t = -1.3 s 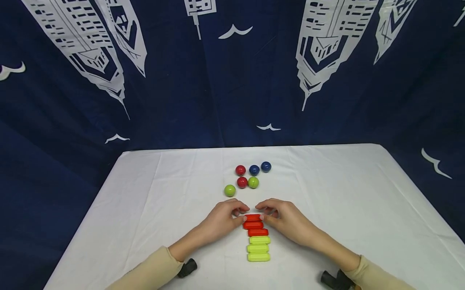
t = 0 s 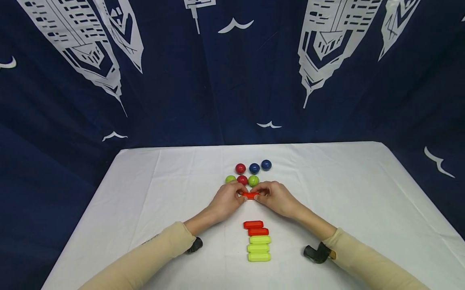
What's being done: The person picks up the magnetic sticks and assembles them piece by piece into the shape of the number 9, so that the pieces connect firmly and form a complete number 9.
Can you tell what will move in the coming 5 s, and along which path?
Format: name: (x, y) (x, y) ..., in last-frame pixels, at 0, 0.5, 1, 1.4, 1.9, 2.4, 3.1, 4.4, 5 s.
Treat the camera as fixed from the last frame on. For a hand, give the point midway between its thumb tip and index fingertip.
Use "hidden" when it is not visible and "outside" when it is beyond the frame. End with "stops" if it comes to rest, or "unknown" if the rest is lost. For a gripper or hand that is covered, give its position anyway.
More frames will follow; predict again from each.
lime green magnetic ball: (254, 181) (253, 181) (257, 183) (264, 189) stops
red magnetic ball: (242, 180) (242, 180) (242, 180) (242, 180) (242, 180) (242, 181) (246, 184) (237, 189) (237, 190)
left hand: (252, 196) (251, 196) (251, 196) (251, 195) (249, 194) (247, 179) (252, 181) (244, 189) (242, 197)
right hand: (259, 196) (262, 182) (261, 183) (268, 190) stops

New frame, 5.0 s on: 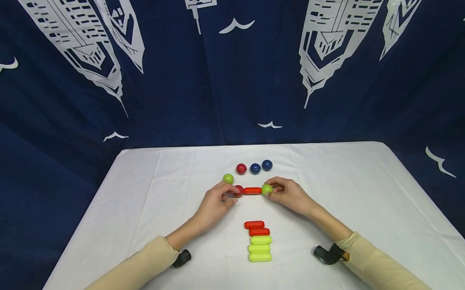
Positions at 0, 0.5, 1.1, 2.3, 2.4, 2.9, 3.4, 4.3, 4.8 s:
red magnetic stick: (254, 225) (255, 225) (246, 212) (238, 203) stops
lime green magnetic ball: (228, 179) (228, 179) (228, 179) (225, 184) (225, 184) (225, 195) (232, 215) (238, 217) (238, 215)
left hand: (243, 197) (261, 220) (253, 213) (233, 183) (232, 183) (231, 196) (237, 216) (244, 216) (245, 215)
right hand: (271, 190) (271, 191) (271, 190) (271, 189) (271, 189) (271, 189) (271, 189) (248, 201) (243, 203)

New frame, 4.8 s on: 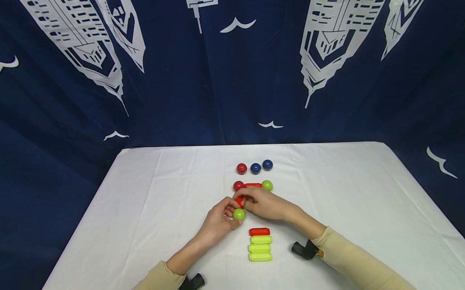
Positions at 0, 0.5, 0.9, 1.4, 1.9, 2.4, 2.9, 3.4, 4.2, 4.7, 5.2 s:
red magnetic stick: (259, 232) (260, 232) (259, 227) (255, 215) stops
lime green magnetic stick: (262, 239) (262, 239) (262, 239) (262, 239) (262, 239) (263, 237) (272, 200) stops
right hand: (243, 203) (261, 223) (263, 227) (259, 215) (268, 220) (266, 236) (278, 199) (278, 194) (282, 190) (279, 167) (271, 164)

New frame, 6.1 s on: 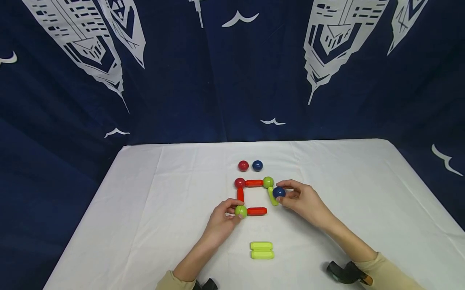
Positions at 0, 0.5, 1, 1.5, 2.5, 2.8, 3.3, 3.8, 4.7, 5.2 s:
lime green magnetic stick: (262, 246) (262, 246) (262, 246) (262, 246) (262, 246) (261, 246) (272, 234) (277, 226) stops
blue magnetic ball: (279, 193) (273, 210) stops
right hand: (282, 193) (276, 211) (279, 195) (276, 197) (275, 221) (267, 244) (275, 233) (282, 224) (274, 166) (261, 165)

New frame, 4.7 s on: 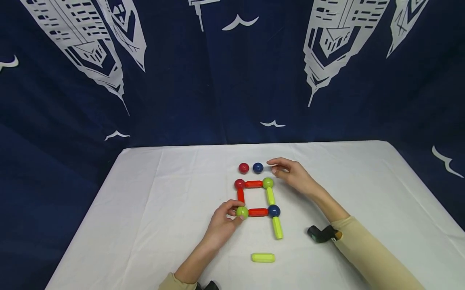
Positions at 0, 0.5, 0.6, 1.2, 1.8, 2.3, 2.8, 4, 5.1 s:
lime green magnetic stick: (263, 258) (263, 258) (263, 258) (263, 258) (263, 258) (263, 258) (263, 258) (263, 247) (263, 248)
blue magnetic ball: (258, 168) (258, 167) (260, 165) (280, 193) (287, 245) (283, 246) stops
left hand: (249, 211) (249, 211) (249, 211) (250, 211) (250, 211) (250, 211) (254, 228) (264, 249) (238, 173)
right hand: (275, 168) (262, 167) (264, 166) (283, 193) (290, 245) (285, 247) stops

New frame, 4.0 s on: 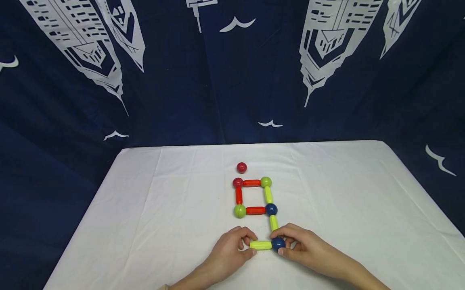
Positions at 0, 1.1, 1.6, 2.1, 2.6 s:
red magnetic ball: (241, 168) (241, 168) (242, 168) (231, 166) (228, 195)
left hand: (261, 247) (236, 172) (246, 166) (236, 166) (234, 196)

